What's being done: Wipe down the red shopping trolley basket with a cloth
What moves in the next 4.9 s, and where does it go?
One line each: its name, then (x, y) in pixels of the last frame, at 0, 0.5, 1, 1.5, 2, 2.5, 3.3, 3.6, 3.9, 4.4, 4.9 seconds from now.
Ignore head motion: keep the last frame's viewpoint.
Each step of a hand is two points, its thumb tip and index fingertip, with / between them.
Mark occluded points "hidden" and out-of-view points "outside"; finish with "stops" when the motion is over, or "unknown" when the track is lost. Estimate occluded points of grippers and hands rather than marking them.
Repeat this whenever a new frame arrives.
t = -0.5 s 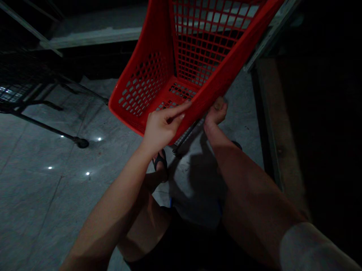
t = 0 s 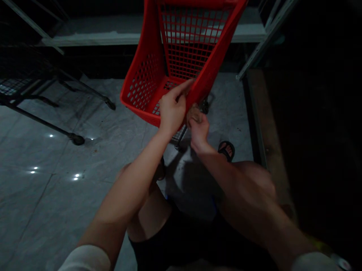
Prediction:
red shopping trolley: (175, 68) (172, 64) (178, 63) (180, 60) (180, 62) (183, 61) stops
brown cloth: (194, 115) (198, 91) (194, 94) (206, 100) (220, 98) (230, 94) (224, 97) (217, 101) (223, 100) (233, 94) (227, 95)
left hand: (183, 95)/(195, 80) (162, 106)/(160, 107) (182, 109)/(190, 105) (177, 106)/(181, 105) (188, 113)/(190, 110) (190, 116)/(194, 110) (184, 116)/(192, 112) (183, 117)/(193, 111) (185, 117)/(192, 111) stops
right hand: (190, 119)/(192, 113) (197, 101)/(197, 87) (200, 99)/(189, 95) (212, 106)/(199, 96) (230, 100)/(217, 90) (239, 97)/(224, 89) (233, 105)/(218, 94) (227, 107)/(211, 100) (229, 105)/(216, 95) (242, 102)/(230, 91) (233, 102)/(223, 91)

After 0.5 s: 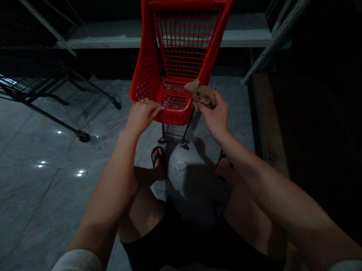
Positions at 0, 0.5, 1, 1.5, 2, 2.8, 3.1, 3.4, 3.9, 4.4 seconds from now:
red shopping trolley: (176, 68) (181, 67) (183, 64) (183, 66) (187, 65) stops
brown cloth: (201, 94) (197, 97) (208, 103) (222, 101) (232, 98) (226, 101) (219, 104) (225, 103) (235, 98) (229, 99)
left hand: (165, 108)/(163, 109) (184, 111)/(192, 107) (179, 108)/(184, 107) (190, 115)/(192, 112) (191, 118)/(196, 112) (186, 118)/(193, 114) (185, 118)/(195, 113) (187, 118)/(194, 113) stops
right hand: (199, 103)/(200, 90) (202, 101)/(192, 98) (214, 109)/(201, 99) (232, 103)/(220, 93) (241, 101)/(226, 93) (235, 109)/(220, 97) (229, 111)/(213, 103) (231, 108)/(218, 99) (244, 105)/(233, 94) (235, 106)/(225, 95)

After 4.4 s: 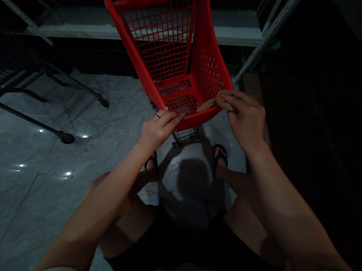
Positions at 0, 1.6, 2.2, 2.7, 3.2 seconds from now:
brown cloth: (221, 101) (213, 107) (232, 99) (219, 99) hidden
right hand: (227, 108)/(216, 96) (209, 122)/(215, 101) (246, 101)/(246, 87) (220, 112)/(212, 99) unknown

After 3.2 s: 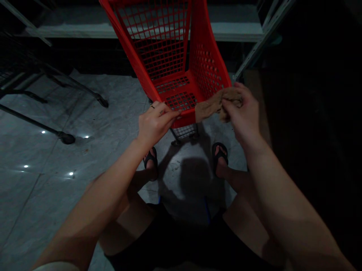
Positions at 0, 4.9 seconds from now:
red shopping trolley: (174, 62) (126, 64)
left hand: (176, 115)/(178, 113) (169, 115)/(167, 115)

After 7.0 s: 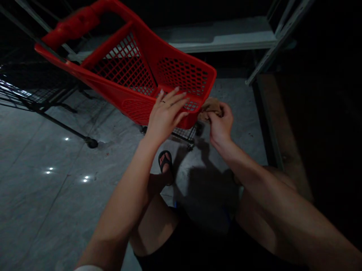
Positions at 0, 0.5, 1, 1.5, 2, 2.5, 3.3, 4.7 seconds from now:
red shopping trolley: (147, 77) (146, 78) (147, 81) (143, 89) (137, 93) (138, 89) (150, 83) (187, 80)
brown cloth: (210, 109) (199, 101) (209, 101) (206, 125) (209, 116) (224, 103) (199, 93) (266, 88)
left hand: (184, 112)/(190, 102) (174, 107)/(177, 106) (193, 103)/(190, 103) (200, 103)/(195, 102) (198, 103)/(191, 104) (167, 102)/(169, 98) (172, 101)/(165, 105) (208, 98)/(197, 103)
right hand: (208, 112)/(213, 104) (202, 112)/(193, 106) (213, 116)/(202, 102) (206, 134)/(202, 124) (211, 122)/(211, 108) (222, 110)/(225, 96) (204, 106)/(192, 103) (258, 92)/(254, 89)

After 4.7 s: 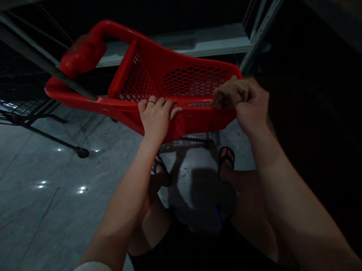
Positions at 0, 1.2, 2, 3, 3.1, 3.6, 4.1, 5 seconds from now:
red shopping trolley: (159, 89) (160, 88) (157, 89) (164, 88) (166, 88) (178, 89) (180, 88) (194, 90)
brown cloth: (231, 93) (229, 111) (200, 117) (226, 113) (219, 116) (226, 117) (197, 120) (220, 121)
left hand: (180, 105)/(173, 109) (183, 107)/(175, 110) (162, 108)/(159, 105) (166, 105)/(168, 105) (169, 105)/(170, 105) (181, 108)/(179, 106) (180, 109)/(180, 103) (134, 107)/(130, 102)
right hand: (225, 97)/(221, 94) (230, 109)/(222, 105) (203, 110)/(194, 106) (227, 102)/(221, 102) (217, 103)/(212, 103) (226, 104)/(223, 106) (195, 106)/(187, 102) (176, 116)/(164, 101)

